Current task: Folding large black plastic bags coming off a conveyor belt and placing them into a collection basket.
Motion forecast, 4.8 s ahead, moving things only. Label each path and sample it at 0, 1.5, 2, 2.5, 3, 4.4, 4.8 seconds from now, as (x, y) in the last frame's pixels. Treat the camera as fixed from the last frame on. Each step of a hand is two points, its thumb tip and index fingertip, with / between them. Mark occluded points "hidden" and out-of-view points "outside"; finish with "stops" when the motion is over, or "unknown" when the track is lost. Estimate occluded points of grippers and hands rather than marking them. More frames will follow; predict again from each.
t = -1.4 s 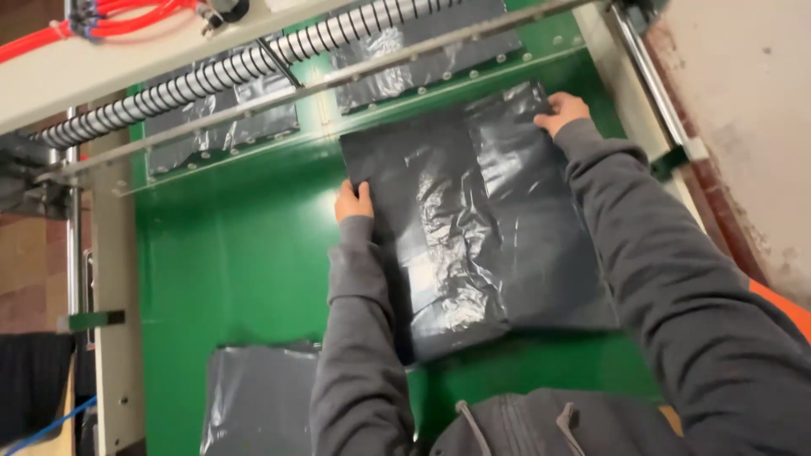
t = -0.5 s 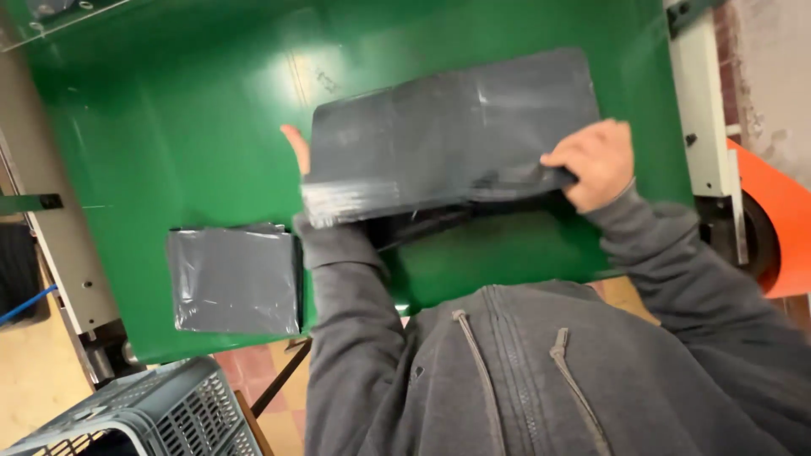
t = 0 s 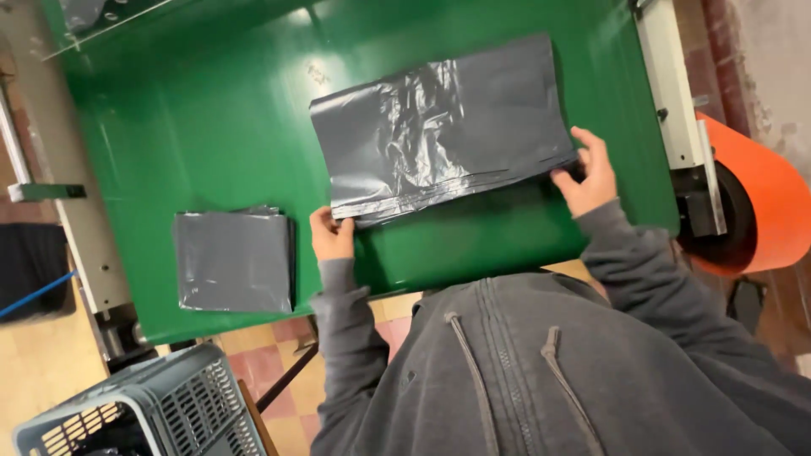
black plastic bag bundle: (441, 130) (524, 166) (313, 247) (302, 263) (198, 400) outside outside
black plastic bag bundle: (234, 261) (234, 261) (234, 261) (317, 258) (208, 375) hidden hidden
left hand: (352, 223)/(332, 212) (448, 168)/(431, 173) (232, 308)/(223, 308) (237, 268)/(221, 270) outside (248, 444)/(242, 420) (289, 370)/(300, 362)
right hand: (557, 174)/(578, 132) (568, 183)/(560, 186) (397, 232)/(405, 219) (343, 261)/(352, 242) (238, 354)/(225, 344) (423, 335)/(428, 331) (486, 324)/(491, 317)

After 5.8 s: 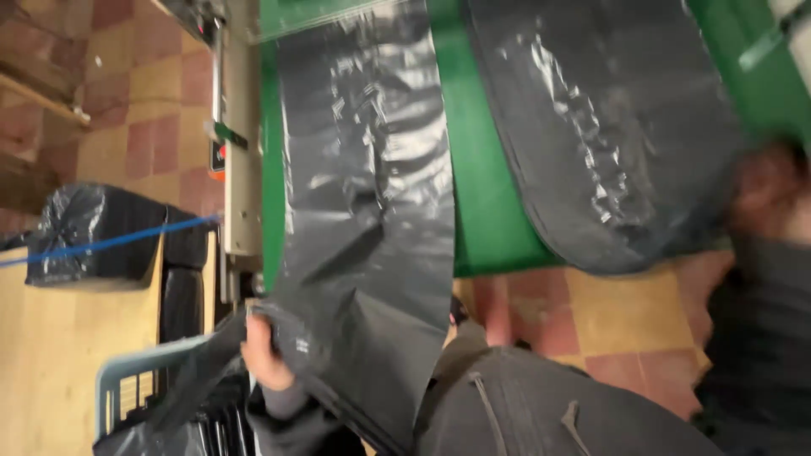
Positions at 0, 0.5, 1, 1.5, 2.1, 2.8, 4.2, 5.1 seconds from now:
black plastic bag bundle: (365, 228) (341, 87) (359, 129) (381, 141) (370, 126) (369, 155) (376, 199) (376, 199)
black plastic bag bundle: (615, 125) (614, 98) (614, 98) (614, 98) (614, 98) (614, 98) (565, 133) (544, 95)
left hand: (257, 315)/(278, 299) (259, 108)/(247, 95) (293, 225)/(294, 229) (300, 174)/(294, 177) (303, 129)/(339, 132) (345, 250)/(332, 231) (539, 181)/(524, 188) (473, 86)/(467, 95)

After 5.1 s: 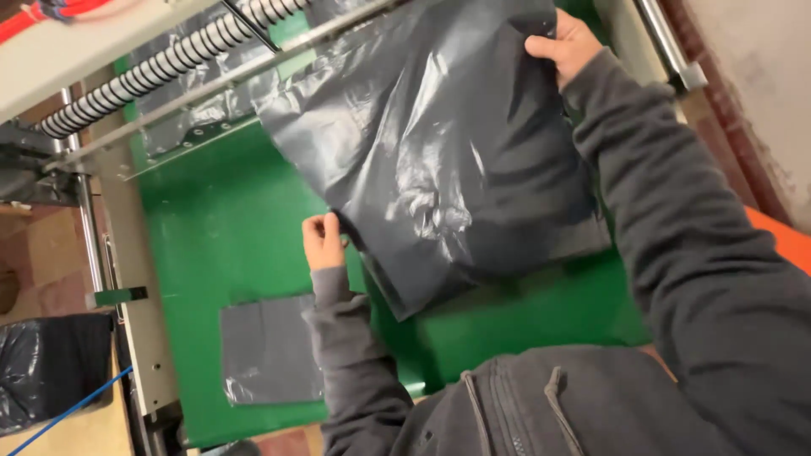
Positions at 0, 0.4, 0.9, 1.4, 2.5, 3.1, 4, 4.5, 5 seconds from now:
black plastic bag bundle: (270, 351) (270, 351) (270, 351) (270, 351) (270, 351) (270, 351) (270, 351) (296, 366) (288, 360)
black plastic bag bundle: (444, 152) (435, 136) (460, 177) (447, 168) (493, 275) (531, 292) outside outside outside
left hand: (333, 217)/(331, 224) (380, 262)/(371, 265) (398, 307)/(375, 296) (491, 197)/(471, 160) (448, 337)/(429, 310) (445, 263)/(443, 272) (300, 419)/(295, 415) (241, 370)/(222, 370) (244, 364)/(239, 364)
right hand: (522, 52)/(523, 27) (533, 77)/(535, 80) (596, 257)/(612, 220) (477, 66)/(470, 15) (555, 302)/(529, 266) (574, 287)/(569, 281) (465, 330)/(468, 297) (312, 385)/(308, 361) (310, 449)/(283, 403)

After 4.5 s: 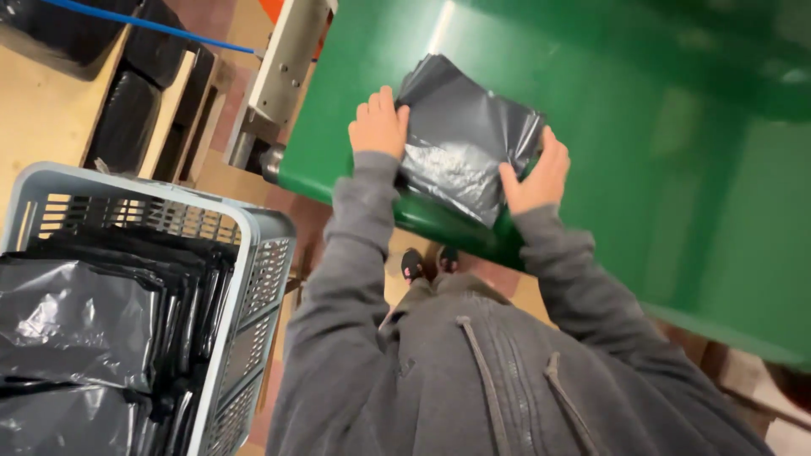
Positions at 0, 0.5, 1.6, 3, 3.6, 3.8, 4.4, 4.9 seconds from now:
black plastic bag bundle: (459, 149) (468, 136) (138, 282) hidden hidden hidden hidden hidden
black plastic bag bundle: (466, 137) (460, 135) (87, 290) (40, 284) stops
black plastic bag bundle: hidden hidden hidden (420, 183) (462, 27) (470, 39) (462, 67) (448, 93)
black plastic bag bundle: hidden hidden hidden (646, 235) (688, 171) stops
left hand: (408, 113)/(388, 98) (426, 107)/(404, 107) (80, 262)/(38, 251) (300, 336)/(306, 309) outside (357, 86)/(331, 90) (348, 147)/(328, 140) (455, 68)/(458, 57)
right hand: (497, 167)/(533, 140) (458, 216)/(453, 164) (132, 260)/(138, 228) (733, 405)/(728, 385) (534, 125)/(542, 131) (531, 146)/(537, 153) (542, 172)/(558, 179) outside

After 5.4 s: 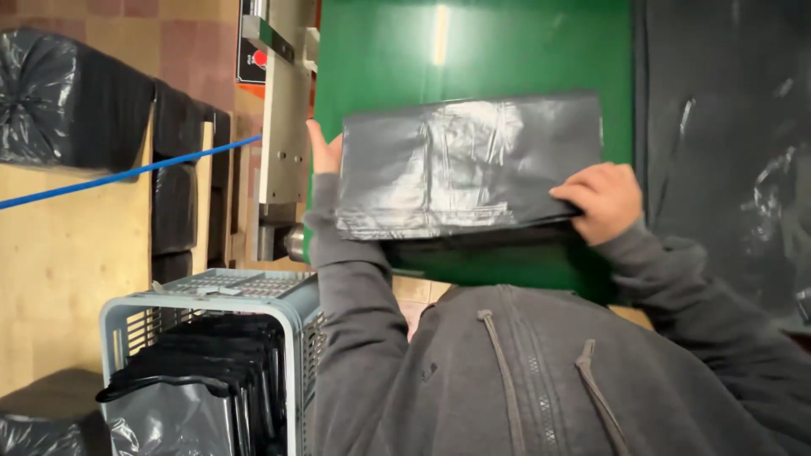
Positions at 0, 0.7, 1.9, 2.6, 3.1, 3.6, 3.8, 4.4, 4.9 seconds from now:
black plastic bag bundle: (469, 167) (486, 219) (493, 203) stops
black plastic bag bundle: (732, 152) (732, 152) (686, 163) (669, 112) (740, 123) (810, 245) (753, 191) (676, 145) (704, 151)
left hand: (300, 115)/(340, 97) (460, 291)/(458, 284) (623, 272)/(611, 246) (663, 45)/(646, 40) (678, 223)/(680, 201) (789, 380)/(790, 360) (764, 332)/(773, 321) (663, 91)/(636, 90) (670, 42)/(693, 55)
right hand: (572, 202)/(553, 191) (493, 287)/(468, 268) outside outside outside outside outside outside outside

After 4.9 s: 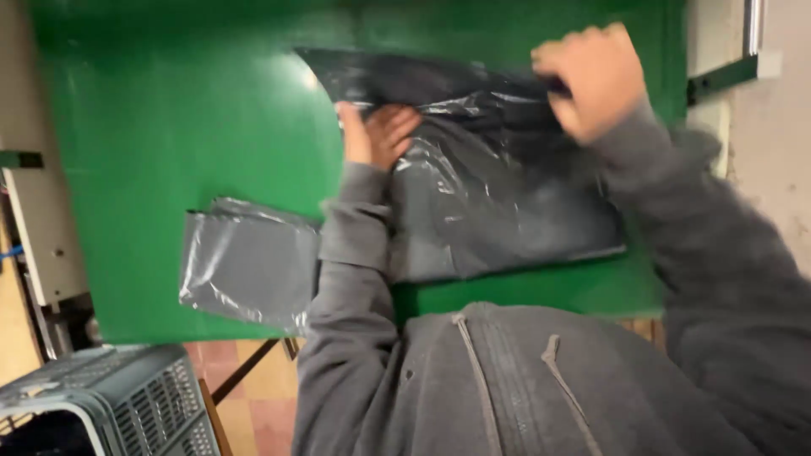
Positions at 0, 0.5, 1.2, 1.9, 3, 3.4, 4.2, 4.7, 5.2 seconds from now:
black plastic bag bundle: (250, 266) (250, 266) (250, 266) (250, 266) (312, 307) outside hidden hidden hidden
black plastic bag bundle: (488, 171) (477, 212) (530, 209) (402, 266) (328, 281) outside outside stops
black plastic bag bundle: outside outside outside outside outside outside outside outside (180, 275)
black plastic bag bundle: outside outside outside outside outside outside outside outside (491, 207)
left hand: (342, 107)/(400, 102) (419, 291)/(409, 262) (453, 195)/(461, 217) (298, 385)/(266, 373) (217, 338)/(192, 314) outside outside (211, 360)/(240, 346) (175, 424)/(199, 408)
right hand: (556, 93)/(544, 67) (537, 287)/(530, 255) (593, 248)/(579, 242) (465, 282)/(464, 270) (349, 273)/(327, 224) outside (249, 428)/(251, 430) (493, 316)/(488, 302) (516, 348)/(511, 336)

